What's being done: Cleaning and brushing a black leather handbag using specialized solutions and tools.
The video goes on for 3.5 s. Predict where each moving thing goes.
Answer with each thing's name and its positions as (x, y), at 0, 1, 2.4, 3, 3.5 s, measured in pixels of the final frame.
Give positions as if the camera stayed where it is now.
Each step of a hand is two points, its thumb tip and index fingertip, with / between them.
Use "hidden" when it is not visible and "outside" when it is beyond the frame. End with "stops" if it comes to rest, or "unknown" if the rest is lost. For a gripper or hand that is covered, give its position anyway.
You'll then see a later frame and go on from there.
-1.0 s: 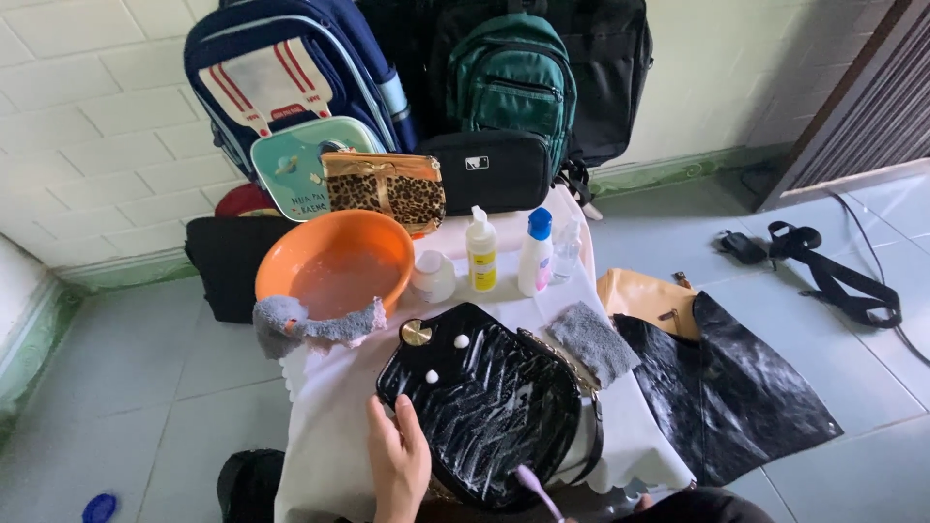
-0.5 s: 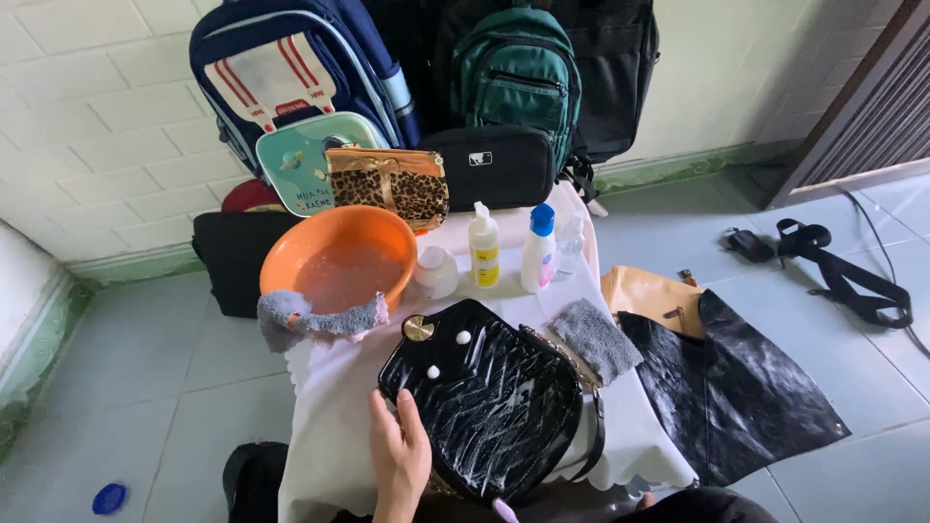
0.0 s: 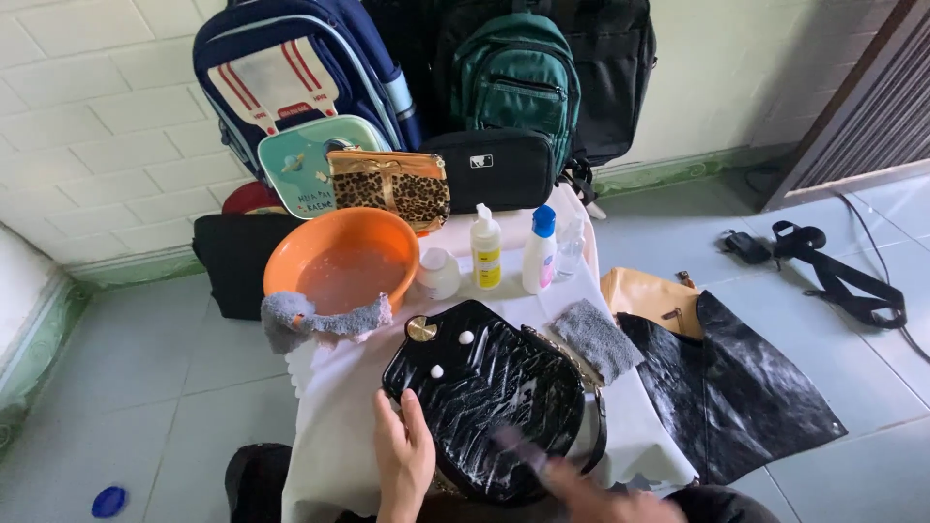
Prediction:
purple toothbrush: (529, 453) (494, 348) (514, 331) (480, 322) (467, 351)
left hand: (410, 399)/(407, 409) (411, 397)/(406, 387) (413, 396)/(404, 396) (412, 401)/(409, 394) (413, 397)/(401, 395)
right hand: (591, 465)/(574, 441) (530, 381)/(519, 353) (524, 361)/(527, 343) (495, 345)/(494, 343) (503, 367)/(484, 359)

